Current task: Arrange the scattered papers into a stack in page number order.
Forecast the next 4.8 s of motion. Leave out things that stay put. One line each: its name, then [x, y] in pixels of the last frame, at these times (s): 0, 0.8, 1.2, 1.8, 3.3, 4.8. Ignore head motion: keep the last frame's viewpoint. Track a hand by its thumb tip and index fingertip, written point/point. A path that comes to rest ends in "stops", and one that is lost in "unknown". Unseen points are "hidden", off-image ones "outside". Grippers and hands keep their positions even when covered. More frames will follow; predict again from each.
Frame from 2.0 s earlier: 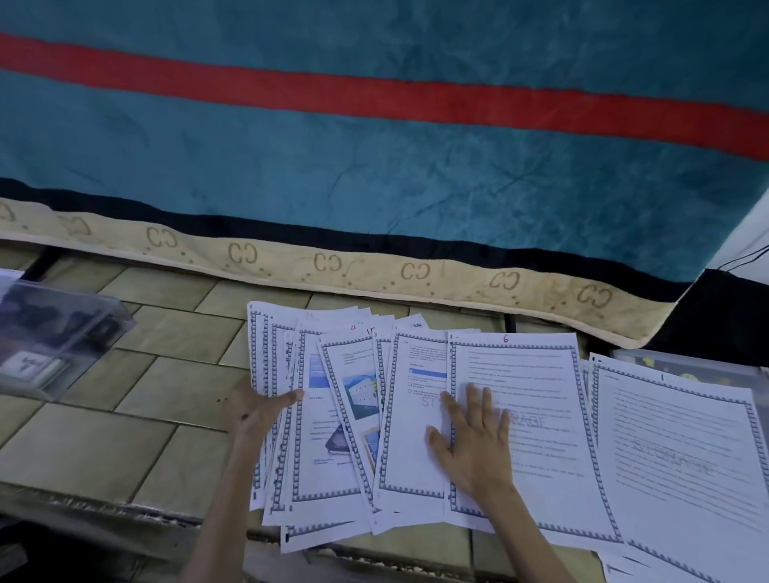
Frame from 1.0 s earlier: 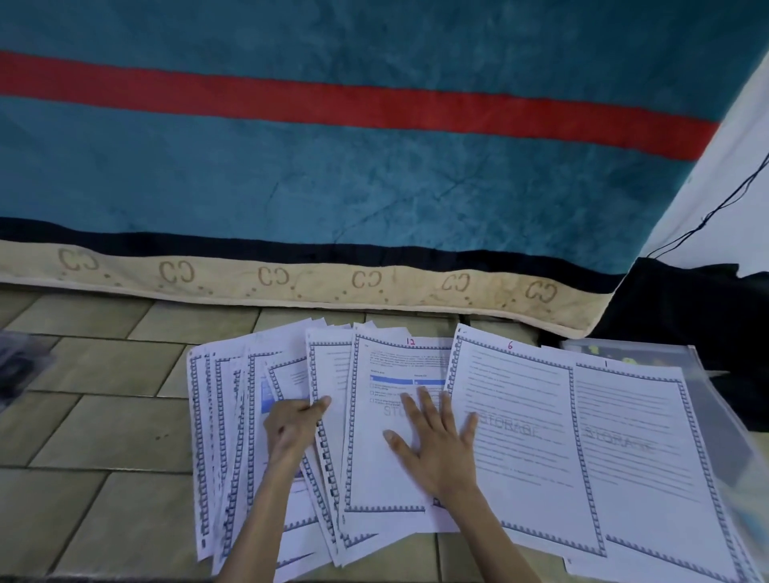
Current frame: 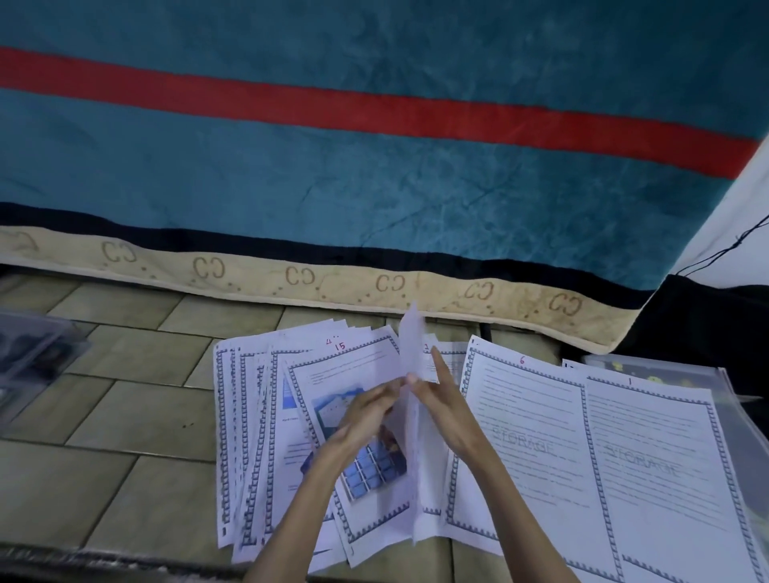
stack of printed pages headed by page 1: [661, 475] [661, 475] [661, 475] [661, 475] [658, 477] [568, 423]
page 4 with hard drive picture: [292, 439] [292, 439] [289, 437] [240, 347] [547, 415] [532, 408]
page 12 with blue table: [423, 427] [405, 415] [404, 408] [412, 385] stops
text page 10: [411, 421] [361, 384] [353, 384] [353, 384] hidden hidden
page 15 with blue pictures: [364, 439] [345, 416] [332, 409] [332, 409] hidden hidden
left hand: [400, 383]/[407, 375] [315, 381]/[300, 378] [281, 401]/[273, 399] [190, 277]/[185, 283] [454, 382]/[452, 370] [479, 387]/[460, 399]
right hand: [401, 375]/[427, 342] [374, 395]/[393, 351] [358, 411]/[365, 391] [353, 437]/[365, 398] [644, 432]/[668, 429] [586, 449]/[581, 445]

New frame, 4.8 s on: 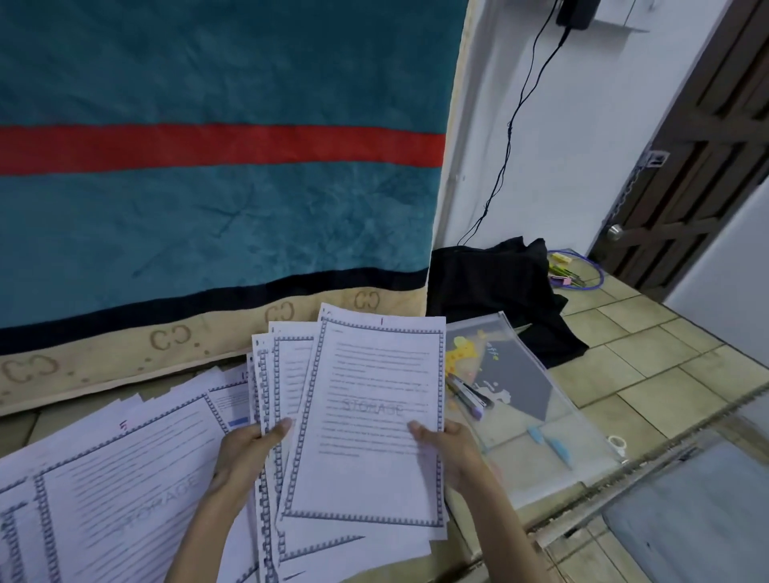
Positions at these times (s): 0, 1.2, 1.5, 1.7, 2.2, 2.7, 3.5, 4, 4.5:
stack of printed pages headed by page 1: [370, 421] [360, 423] [388, 425] [372, 434] [316, 451] [315, 455] [103, 458] [151, 339] [200, 394]
text page 5: [144, 505] [144, 505] [144, 505] [144, 505] [144, 505] [145, 530] outside hidden hidden
left hand: [292, 416]/[281, 435] [255, 392]/[276, 394] [256, 415]/[255, 400] [269, 413]/[250, 402] [252, 419]/[253, 404] [79, 521]/[43, 532] outside/[6, 409] [95, 355]/[49, 322] [164, 363]/[142, 358]
right hand: [406, 430]/[405, 427] [396, 434]/[397, 416] [424, 432]/[426, 415] [414, 444]/[406, 432] [364, 440]/[360, 430] [356, 445]/[357, 435] [180, 442]/[182, 436] [261, 340]/[265, 313] [274, 338]/[269, 330]

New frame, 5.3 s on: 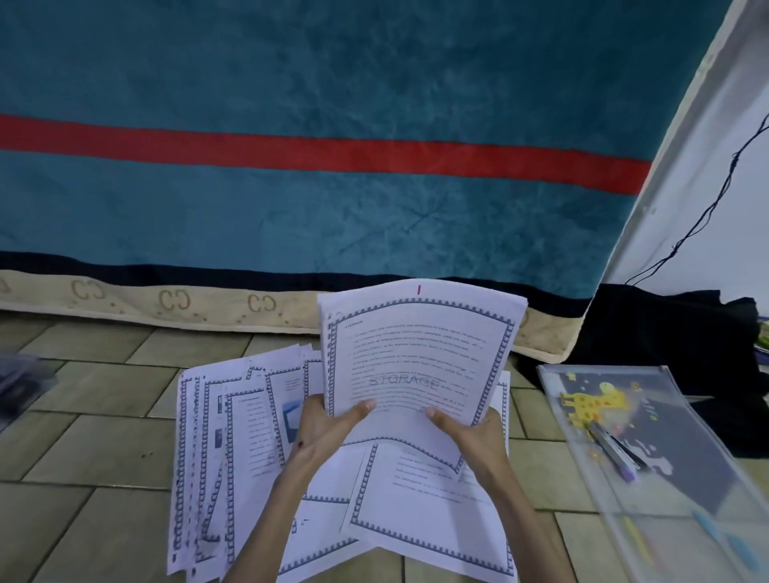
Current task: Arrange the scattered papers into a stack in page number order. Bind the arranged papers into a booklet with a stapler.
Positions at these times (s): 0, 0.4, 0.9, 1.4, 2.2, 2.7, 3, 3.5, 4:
stack of printed pages headed by page 1: [411, 379] [418, 402] [445, 373] [439, 382] [468, 446] [483, 452] [490, 459] [476, 469] [452, 444]
small purple stapler: [616, 451] [616, 451] [616, 451] [616, 451] [645, 442] [654, 376] [491, 335] [474, 329] [582, 397]
left hand: [374, 399]/[363, 390] [382, 360]/[380, 357] [410, 365]/[403, 351] [410, 387]/[398, 380] [451, 392]/[438, 388] [466, 399]/[464, 388] [476, 403]/[470, 387] [455, 399]/[451, 393] [416, 381]/[413, 374]
right hand: [426, 412]/[437, 393] [445, 423]/[452, 403] [477, 402]/[480, 377] [461, 418]/[471, 395] [591, 419]/[619, 414] [623, 369]/[646, 383] [487, 354]/[462, 325] [465, 342]/[456, 321] [554, 367]/[563, 395]

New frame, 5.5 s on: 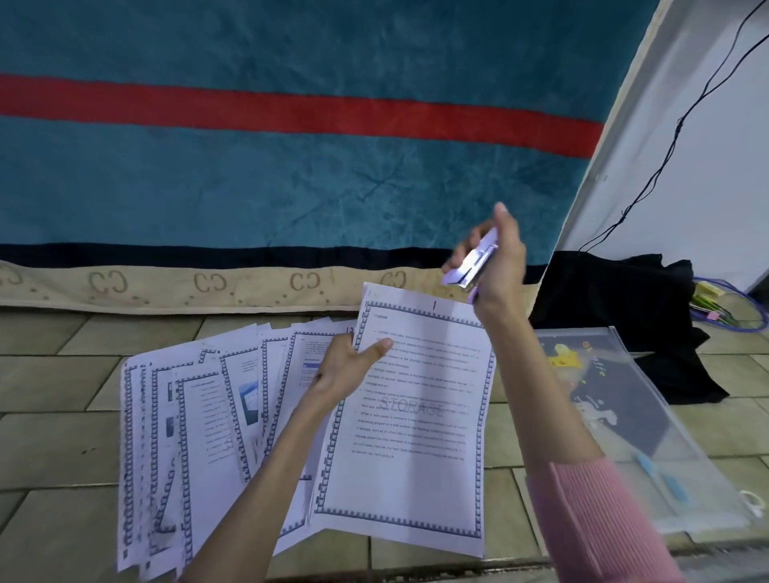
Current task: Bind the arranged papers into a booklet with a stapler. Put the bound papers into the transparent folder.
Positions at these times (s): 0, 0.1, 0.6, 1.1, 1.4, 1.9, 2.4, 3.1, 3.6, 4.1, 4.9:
stack of printed pages headed by page 1: [412, 415] [414, 412] [413, 410] [415, 410] [416, 409] [416, 412] [422, 412] [375, 396] [536, 362] [627, 429] [573, 413]
text page 6: [350, 440] [350, 440] [350, 440] [350, 440] [350, 440] [350, 440] [350, 440] [350, 440] [350, 440] [350, 440] [410, 424]
small purple stapler: [473, 261] [445, 257] [435, 246] [437, 241] [424, 251] [405, 254] [407, 251] [468, 389] [478, 390] [490, 391] [490, 391]
left hand: [388, 337]/[390, 334] [392, 336]/[397, 333] [397, 333]/[403, 332] [398, 332]/[401, 334] [405, 333]/[400, 347] [407, 336]/[401, 348] [409, 333]/[377, 351] [344, 327]/[341, 328] [476, 293]/[467, 295] [567, 401]/[555, 367] [347, 391]/[335, 376]
right hand: [493, 208]/[475, 247] [459, 200]/[441, 247] [461, 188]/[437, 224] [438, 207]/[418, 247] [421, 215]/[408, 265] [428, 210]/[397, 266] [426, 214]/[400, 272] [462, 364]/[477, 376] [583, 344]/[599, 312] [606, 393]/[610, 379] [488, 386]/[486, 362]

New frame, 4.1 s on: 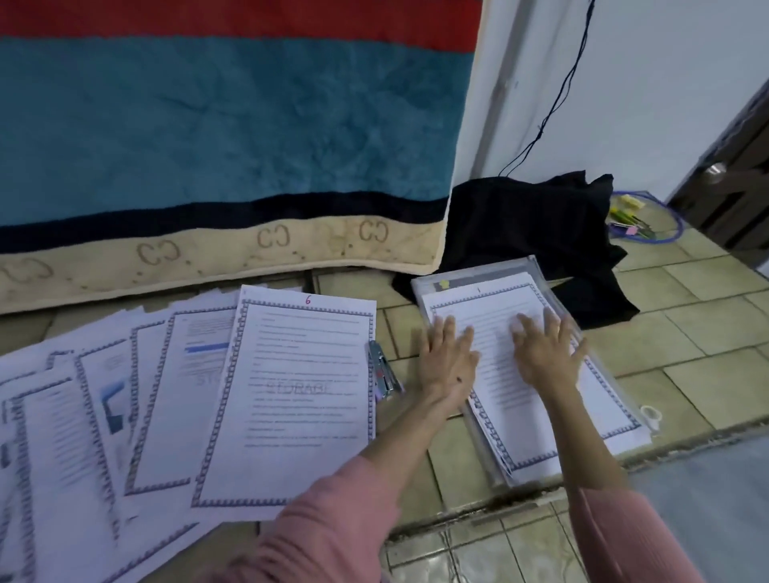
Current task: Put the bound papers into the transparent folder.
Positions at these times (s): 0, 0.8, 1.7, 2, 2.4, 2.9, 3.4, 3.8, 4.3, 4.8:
stack of printed pages headed by page 1: [529, 370] [460, 376] stops
text page 6: [297, 397] [290, 406] [393, 388] [381, 389] stops
page 12 with blue table: [186, 391] [186, 391] [186, 391] [186, 391] [186, 391] [186, 391] [200, 386] [235, 395] [165, 396] [165, 396]
text page 10: [147, 367] [147, 367] [147, 367] [147, 367] [147, 367] [147, 367] [147, 367] [193, 400] [194, 389] [240, 366]
page 15 with blue pictures: [112, 406] [112, 406] [112, 406] [112, 406] [112, 406] [112, 406] [112, 406] [112, 406] [112, 406] [155, 414]
left hand: [478, 346]/[467, 311] [230, 375]/[220, 359] [107, 405]/[113, 381] outside outside outside [99, 422]/[84, 409] [142, 410]/[120, 428] [144, 376]/[174, 379] [116, 381]/[133, 395]
right hand: [518, 330]/[525, 314] [396, 342]/[394, 316] [425, 360]/[464, 340] [47, 461]/[84, 415] [23, 493]/[47, 436] [97, 410]/[130, 384] [218, 374]/[181, 366] [240, 351]/[225, 346] [137, 370]/[160, 399] [226, 353]/[208, 346]

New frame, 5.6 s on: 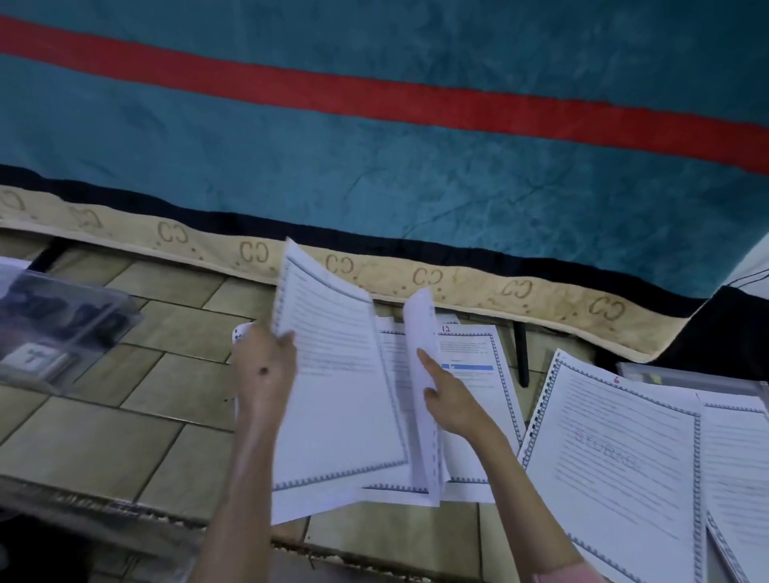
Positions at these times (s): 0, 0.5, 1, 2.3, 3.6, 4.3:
text page 6: [619, 463] [619, 463] [619, 463] [656, 435] [612, 449] [612, 449]
text page 10: [425, 391] [389, 368] [389, 368] [389, 368] [389, 368] hidden
text page 7: [334, 379] [255, 298] [563, 348] [571, 525] hidden hidden
page 8 with memory card pictures: [286, 405] [286, 405] [286, 405] [286, 405] [286, 405] [318, 408]
bordered text sheet: hidden [355, 396] [355, 396] [355, 396] [347, 410] [375, 396]
left hand: [284, 333]/[278, 336] [203, 259]/[192, 243] [499, 280]/[510, 285] [575, 376]/[571, 383] [317, 364]/[323, 365] [296, 363]/[269, 361]
right hand: [423, 385]/[417, 345] [383, 408]/[410, 376] [592, 368]/[584, 362] [754, 466]/[688, 483] [388, 390]/[381, 378] [382, 393]/[389, 350]

